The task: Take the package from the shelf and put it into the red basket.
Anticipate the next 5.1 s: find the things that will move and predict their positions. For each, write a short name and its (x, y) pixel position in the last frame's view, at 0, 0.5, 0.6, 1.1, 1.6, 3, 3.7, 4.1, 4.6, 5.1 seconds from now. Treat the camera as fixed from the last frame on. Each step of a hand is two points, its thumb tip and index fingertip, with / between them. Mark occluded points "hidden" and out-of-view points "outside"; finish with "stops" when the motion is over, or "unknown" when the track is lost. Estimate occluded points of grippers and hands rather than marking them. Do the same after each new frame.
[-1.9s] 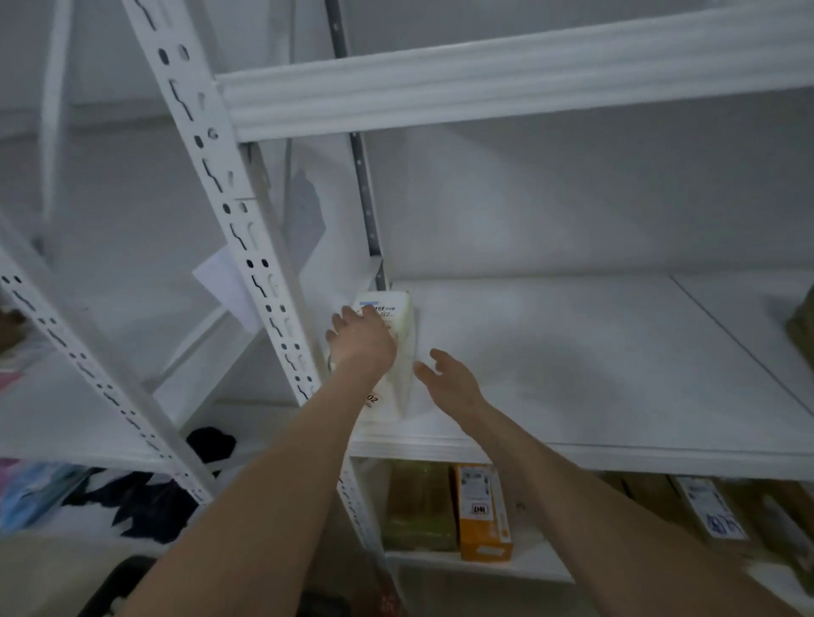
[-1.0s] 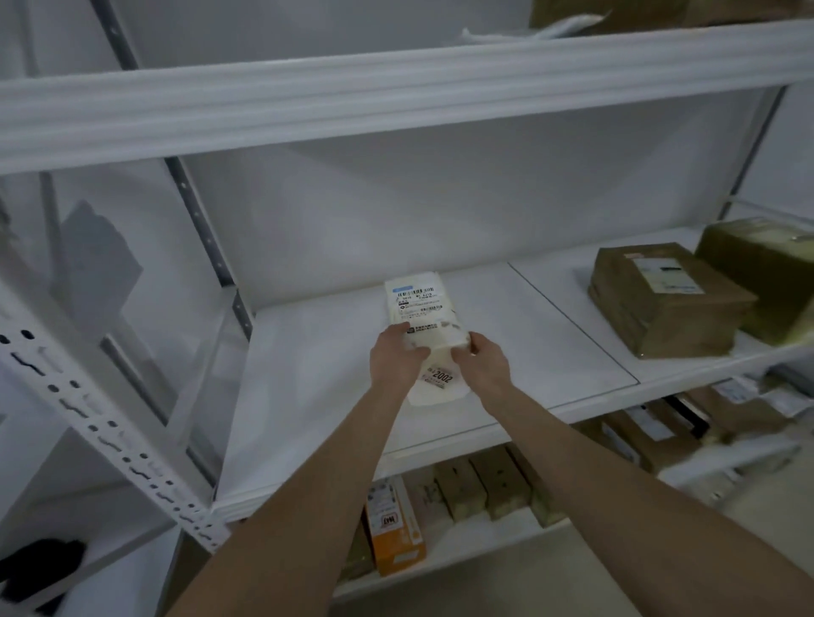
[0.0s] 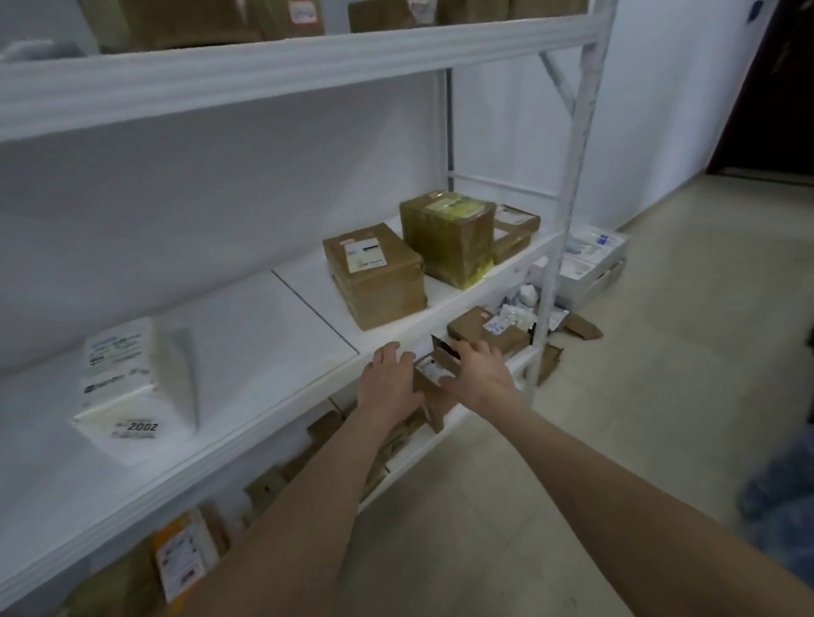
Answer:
black plastic mailer: (445, 347) (445, 347) (445, 347) (445, 347) (445, 347) (445, 347) (459, 350) (466, 338) (492, 339) (505, 345)
left hand: (420, 389)/(412, 350) (540, 370)/(525, 342) (546, 360)/(531, 335) (557, 338)/(542, 321) (535, 356)/(519, 343) (505, 367)/(494, 356) (484, 348)/(468, 347) (484, 350)/(482, 346) (488, 350)/(478, 353) (503, 356)/(488, 355)
right hand: (438, 372)/(453, 342) (559, 358)/(566, 335) (564, 346)/(570, 323) (567, 321)/(565, 306) (543, 346)/(531, 328) (525, 360)/(512, 355) (497, 356)/(489, 347) (476, 341)/(473, 349) (507, 343)/(502, 339) (521, 351)/(514, 339)

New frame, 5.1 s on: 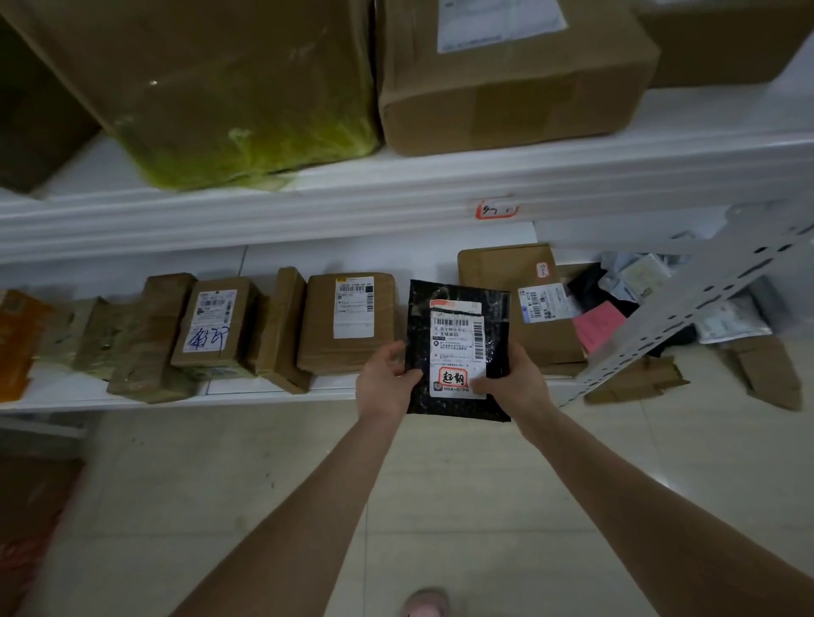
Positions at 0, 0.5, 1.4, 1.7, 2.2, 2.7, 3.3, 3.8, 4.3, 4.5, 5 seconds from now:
black plastic mailer: (458, 350) (435, 372) (27, 513) outside outside outside outside outside outside outside hidden
left hand: (421, 371)/(405, 346) (388, 407)/(382, 368) outside outside outside outside outside outside outside outside outside
right hand: (469, 386)/(485, 351) (457, 411)/(474, 379) (68, 541)/(101, 470) outside outside outside outside outside outside outside outside

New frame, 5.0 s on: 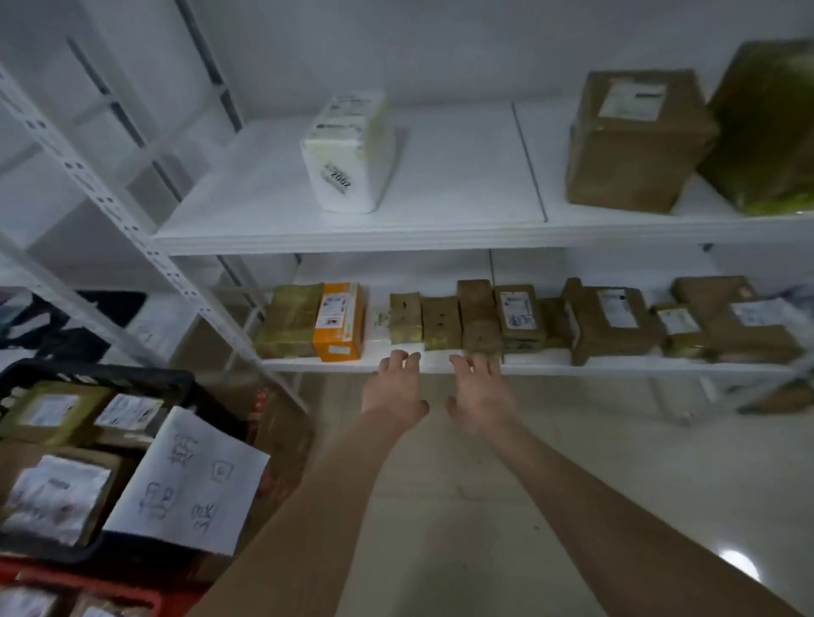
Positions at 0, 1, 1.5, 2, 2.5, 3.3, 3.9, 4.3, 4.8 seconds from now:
flat brown cardboard box: (574, 321) (574, 321) (574, 321) (574, 321) (574, 321) (588, 320) (619, 308) (631, 323) (622, 350)
left hand: (422, 401)/(414, 349) (677, 350)/(678, 321) (695, 366)/(687, 337) (642, 362)/(633, 330) (648, 351)/(643, 322) (594, 314)/(584, 330) (607, 330)/(575, 325) (632, 341)/(609, 325) (624, 370)/(604, 356)
right hand: (448, 391)/(452, 350) (707, 346)/(715, 322) (727, 363)/(726, 338) (687, 359)/(671, 332) (658, 352)/(654, 335) (617, 315)/(615, 318) (654, 337)/(650, 323) (678, 347)/(671, 329) (667, 371)/(658, 342)

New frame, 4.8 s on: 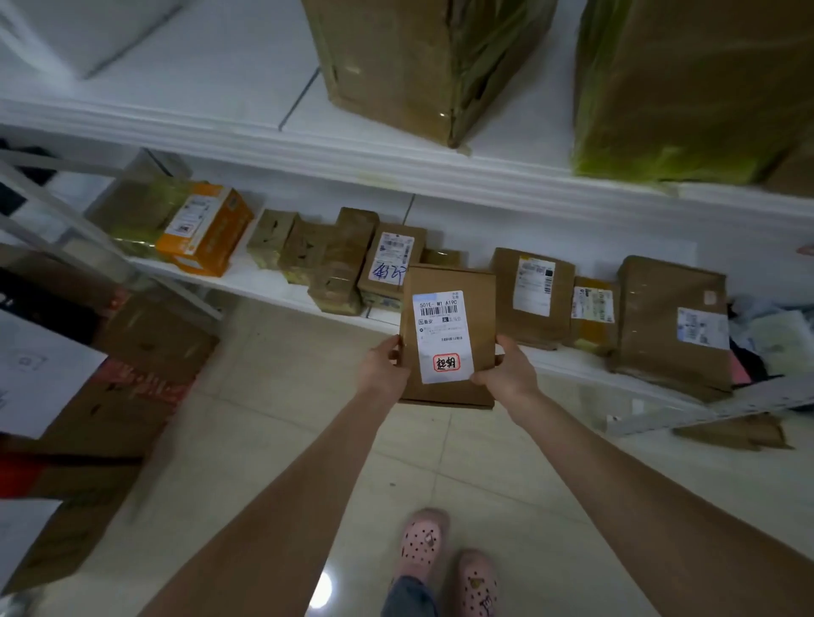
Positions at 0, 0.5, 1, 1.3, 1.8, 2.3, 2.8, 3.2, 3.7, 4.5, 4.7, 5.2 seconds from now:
flat brown cardboard box: (448, 336) (319, 370) (109, 401) outside outside outside outside stops
left hand: (406, 364)/(401, 341) (271, 409)/(263, 386) (52, 448)/(51, 431) outside outside outside outside outside (13, 444)/(9, 398) (325, 353)/(338, 309) (356, 330)/(370, 288) (367, 296)/(382, 270)
right hand: (470, 378)/(489, 336) (344, 394)/(351, 354) (121, 415)/(129, 379) outside outside outside outside outside (22, 433)/(45, 398) (356, 357)/(384, 337) (378, 338)/(407, 321) (386, 311)/(402, 290)

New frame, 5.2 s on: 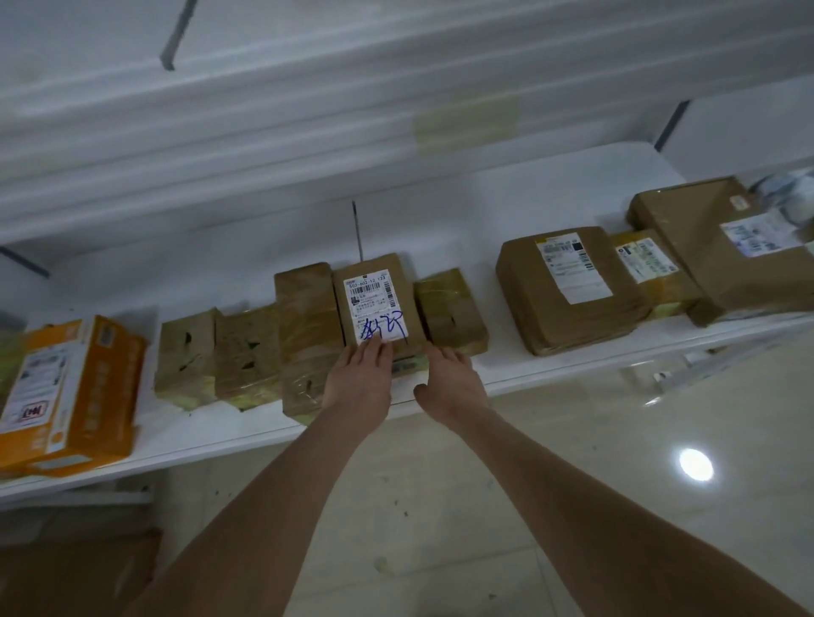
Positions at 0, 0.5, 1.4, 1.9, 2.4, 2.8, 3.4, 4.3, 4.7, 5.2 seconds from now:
small taped box with 010 label: (452, 312) (451, 309) (495, 331) (474, 366) (352, 464) outside outside outside outside outside
left hand: (384, 376)/(386, 330) (398, 346)/(394, 327) (490, 365)/(464, 333) (453, 411)/(450, 359) (340, 558)/(317, 481) outside outside unknown
right hand: (421, 384)/(423, 345) (436, 358)/(453, 326) (532, 332)/(531, 337) (511, 409)/(507, 363) (404, 500)/(392, 440) outside/(228, 579) outside outside outside outside

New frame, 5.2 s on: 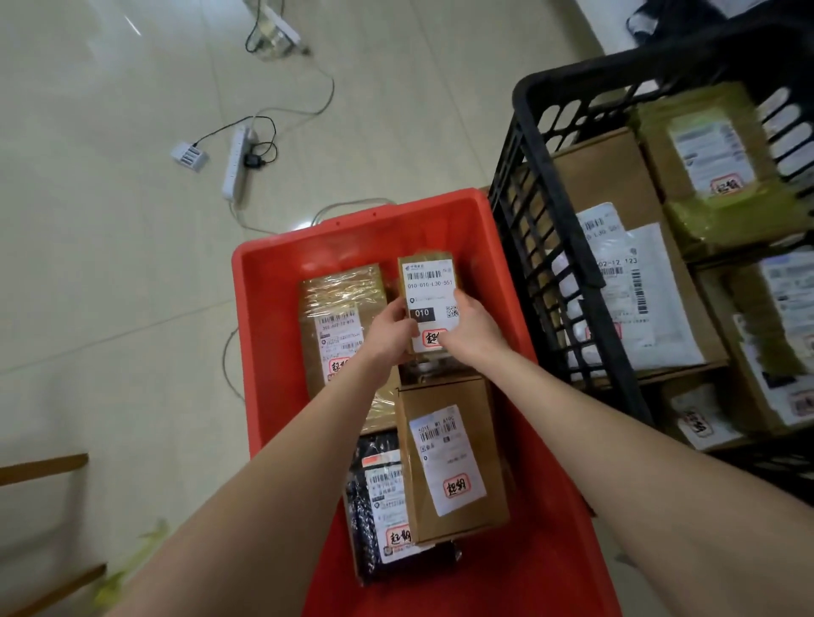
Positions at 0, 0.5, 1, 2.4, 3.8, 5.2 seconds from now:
left hand: (413, 333)/(418, 297) (440, 290)/(428, 222) outside unknown
right hand: (436, 333)/(443, 295) (469, 304)/(490, 232) outside unknown

